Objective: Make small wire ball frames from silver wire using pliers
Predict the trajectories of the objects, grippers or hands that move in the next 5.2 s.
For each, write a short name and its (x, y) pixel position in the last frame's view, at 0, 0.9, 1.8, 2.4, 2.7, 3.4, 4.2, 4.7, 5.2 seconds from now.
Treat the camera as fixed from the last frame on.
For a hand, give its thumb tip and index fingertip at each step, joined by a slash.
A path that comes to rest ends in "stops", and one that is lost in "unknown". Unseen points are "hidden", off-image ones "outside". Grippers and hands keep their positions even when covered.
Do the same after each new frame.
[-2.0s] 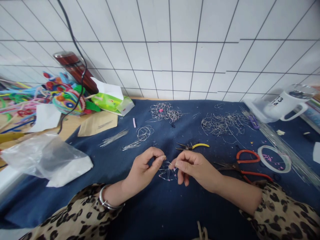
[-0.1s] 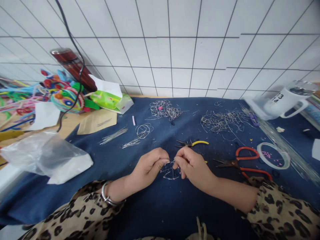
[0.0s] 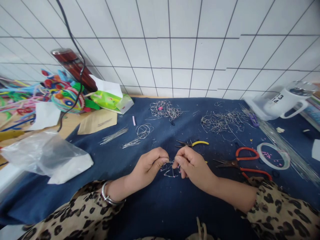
silver wire ball frame with pink beads: (170, 169) (169, 168) (169, 169) (167, 164) (163, 158) (164, 158) (162, 158) (165, 158) (166, 156)
yellow-handled pliers: (192, 144) (192, 144) (192, 144) (192, 144) (190, 147) (196, 153) (186, 159) stops
left hand: (165, 158)/(169, 162) (169, 159)/(169, 164) (171, 163)/(170, 166) (168, 159)/(166, 163) (163, 153)/(161, 157) (163, 153)/(161, 158) (164, 152)/(164, 158) (165, 157)/(167, 155) (164, 156)/(168, 152)
right hand: (177, 157)/(177, 160) (178, 156)/(179, 161) (175, 158)/(173, 160) (186, 147)/(182, 146) (195, 160)/(196, 138) (198, 156)/(202, 154) (184, 165)/(186, 157) (186, 163)/(188, 156) (186, 162)/(188, 152)

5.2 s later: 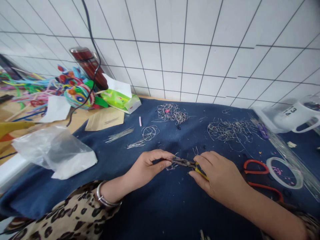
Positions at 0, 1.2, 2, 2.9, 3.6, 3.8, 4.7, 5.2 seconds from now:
yellow-handled pliers: (194, 166) (193, 165) (193, 167) (190, 165) (190, 164) (191, 164) (193, 165) (196, 154)
left hand: (170, 163)/(175, 159) (168, 162)/(169, 161) (166, 161)/(170, 159) (168, 157)/(168, 158) (168, 158)/(171, 158) (168, 158)/(172, 154) (169, 159)/(172, 153) (171, 163)/(173, 156)
right hand: (193, 172)/(195, 161) (192, 172)/(191, 158) (190, 171)/(191, 162) (188, 174)/(190, 159) (190, 171)/(190, 159) (190, 169)/(191, 159) (191, 171)/(191, 160) (192, 161)/(190, 158)

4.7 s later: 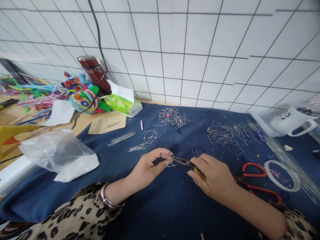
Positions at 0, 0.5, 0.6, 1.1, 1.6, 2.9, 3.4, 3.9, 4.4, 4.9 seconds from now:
silver wire ball frame with pink beads: (171, 163) (177, 165) (180, 169) (185, 176) (184, 177) (181, 172) (179, 172) (176, 169) (176, 172) (181, 183)
yellow-handled pliers: (193, 167) (195, 156) (194, 157) (190, 163) (194, 164) (192, 162) (198, 167) (198, 179) (206, 173) (194, 166)
left hand: (170, 161)/(172, 156) (172, 165)/(173, 158) (172, 169)/(175, 163) (176, 177)/(179, 174) (175, 178)/(178, 177) (173, 174)/(179, 174) (171, 173)/(176, 175) (167, 171)/(174, 172) (167, 173)/(174, 174) (173, 186)/(181, 188)
right hand: (191, 173)/(190, 162) (192, 163)/(190, 160) (190, 163)/(187, 161) (186, 176)/(184, 167) (190, 173)/(187, 164) (186, 173)/(184, 164) (199, 171)/(194, 163) (203, 183)/(196, 174) (204, 179)/(201, 170) (191, 180)/(187, 168)

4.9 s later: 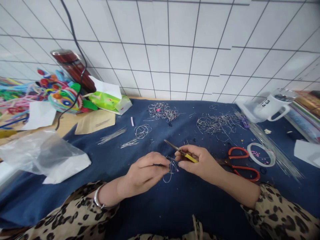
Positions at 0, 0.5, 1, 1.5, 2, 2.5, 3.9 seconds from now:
yellow-handled pliers: (182, 153) (175, 156) (177, 155) (179, 154) (177, 156) (179, 155) (184, 150)
right hand: (180, 164)/(176, 155) (175, 170)/(170, 161) (175, 170)/(172, 161) (177, 167)/(174, 158) (175, 168)/(171, 161) (178, 168)/(173, 157) (182, 165)/(179, 154)

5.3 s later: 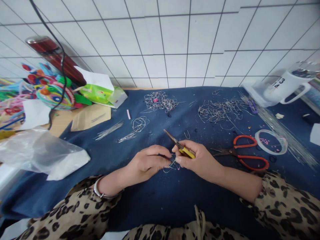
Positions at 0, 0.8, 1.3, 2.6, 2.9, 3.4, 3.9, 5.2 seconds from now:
silver wire ball frame with pink beads: (172, 164) (173, 165) (173, 164) (173, 163) (173, 165) (173, 163) (172, 162) (172, 151)
yellow-handled pliers: (180, 146) (182, 145) (182, 146) (181, 146) (181, 148) (183, 144) (182, 144) (186, 143)
left hand: (164, 165)/(171, 165) (166, 165)/(171, 164) (166, 175)/(169, 171) (162, 166)/(169, 171) (161, 167)/(169, 171) (163, 167)/(168, 169) (162, 165)/(168, 168) (165, 155)/(168, 156)
right hand: (177, 160)/(173, 152) (177, 159)/(176, 150) (176, 158)/(175, 150) (178, 160)/(175, 151) (177, 161)/(174, 152) (177, 159)/(177, 150) (177, 158)/(176, 150) (179, 154)/(179, 147)

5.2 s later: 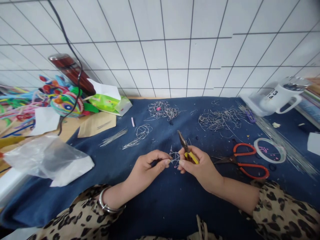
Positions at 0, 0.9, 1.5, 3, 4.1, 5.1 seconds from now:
silver wire ball frame with pink beads: (174, 158) (173, 157) (174, 157) (168, 146) (167, 146) (170, 148)
yellow-handled pliers: (187, 150) (186, 149) (185, 151) (185, 159) (182, 160) (182, 161)
left hand: (168, 162)/(170, 163) (171, 163)/(168, 161) (170, 162)/(168, 159) (162, 158)/(160, 156) (162, 156)/(160, 154) (161, 157)/(160, 157)
right hand: (181, 161)/(180, 154) (178, 161)/(178, 154) (178, 162)/(178, 155) (185, 167)/(185, 153) stops

